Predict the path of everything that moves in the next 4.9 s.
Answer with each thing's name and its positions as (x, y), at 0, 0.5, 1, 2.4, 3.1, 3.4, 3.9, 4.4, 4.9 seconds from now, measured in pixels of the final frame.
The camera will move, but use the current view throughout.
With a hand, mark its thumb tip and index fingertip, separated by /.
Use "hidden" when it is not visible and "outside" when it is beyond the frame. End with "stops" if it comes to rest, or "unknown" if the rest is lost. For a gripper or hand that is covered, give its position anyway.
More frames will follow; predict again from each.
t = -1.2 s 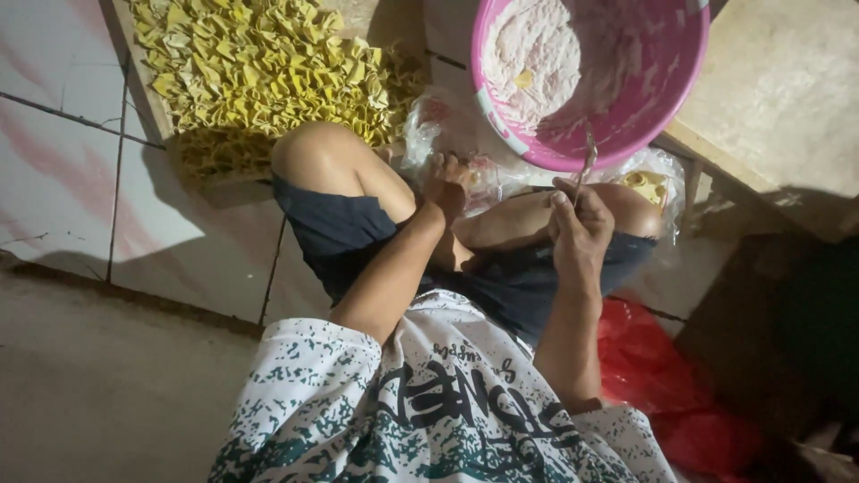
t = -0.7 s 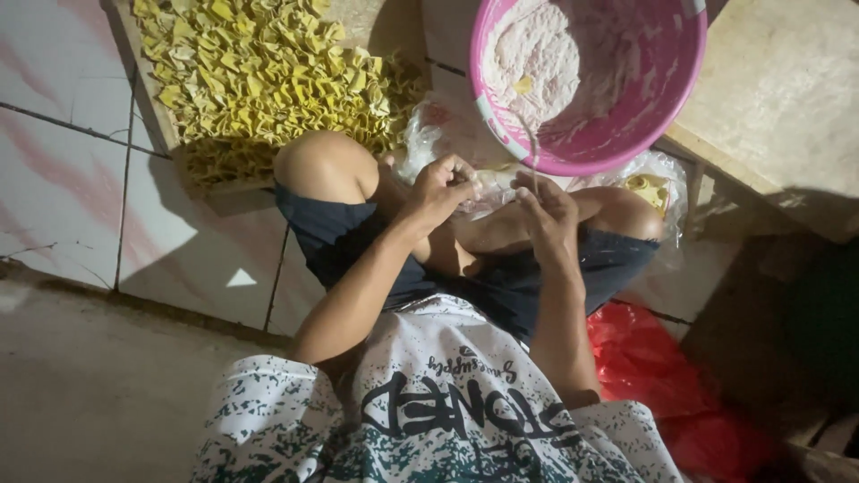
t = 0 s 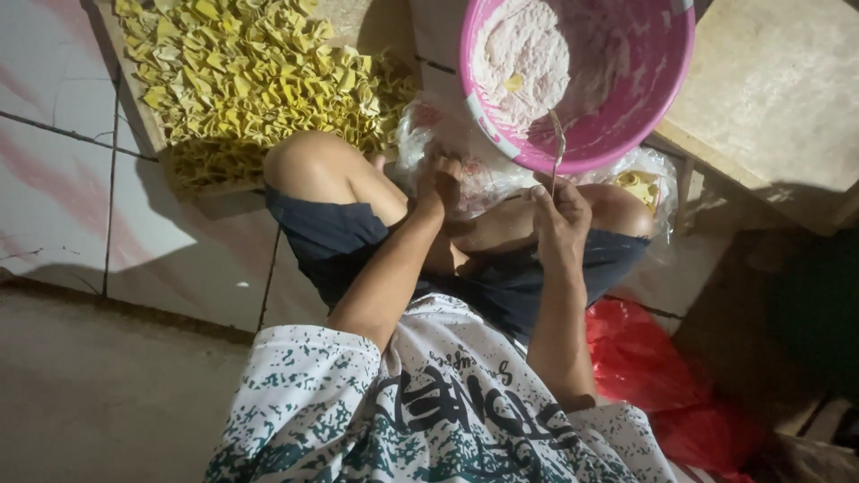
metal fork: (558, 149) (518, 146) (537, 131) (537, 116) (537, 143) (547, 144) (575, 127) (520, 125) (527, 129)
yellow dumpling wrapper: hidden (479, 188) (491, 173) (475, 108) (511, 121) (506, 106) (473, 96) (475, 105) (481, 112)
left hand: (454, 159)/(451, 162) (475, 169)/(471, 166) (489, 180)/(479, 167) (465, 78)/(460, 89) (489, 97)/(491, 99) (508, 80)/(503, 91) (460, 69)/(460, 77) (466, 77)/(462, 86) (460, 85)/(459, 90)
right hand: (534, 187)/(536, 174) (502, 181)/(505, 158) (507, 172)/(515, 169) (549, 122)/(534, 108) (546, 187)/(551, 169) (557, 188)/(556, 168) (592, 160)/(580, 151) (538, 149)/(532, 138) (553, 174)/(544, 157)

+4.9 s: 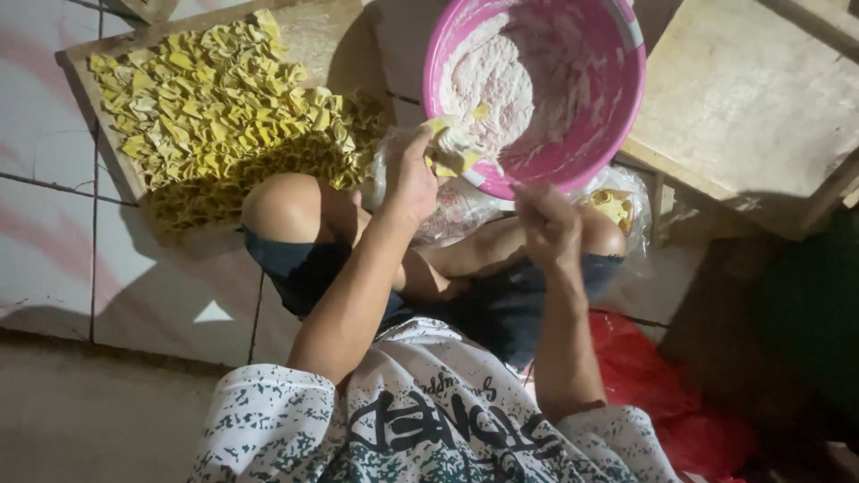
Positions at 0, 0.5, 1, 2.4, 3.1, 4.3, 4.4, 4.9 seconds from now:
metal fork: (494, 164) (557, 187) (563, 181) (532, 177) (546, 148) (530, 140) (529, 142) (533, 152)
yellow dumpling wrapper: (451, 146) (461, 166) (481, 183) (493, 208) (485, 186) (260, 72) (270, 70) hidden
left hand: (428, 122)/(429, 125) (453, 138)/(444, 145) (466, 219)/(460, 214) (494, 211)/(494, 198) (467, 202)/(472, 188) (250, 74)/(254, 68) (262, 74)/(268, 78) (309, 88)/(310, 88)
right hand: (521, 205)/(512, 189) (510, 207)/(526, 185) (507, 201)/(513, 192) (505, 212)/(502, 207) (496, 190)/(506, 183) (499, 176)/(499, 171) (497, 176)/(497, 171) (501, 186)/(502, 180)

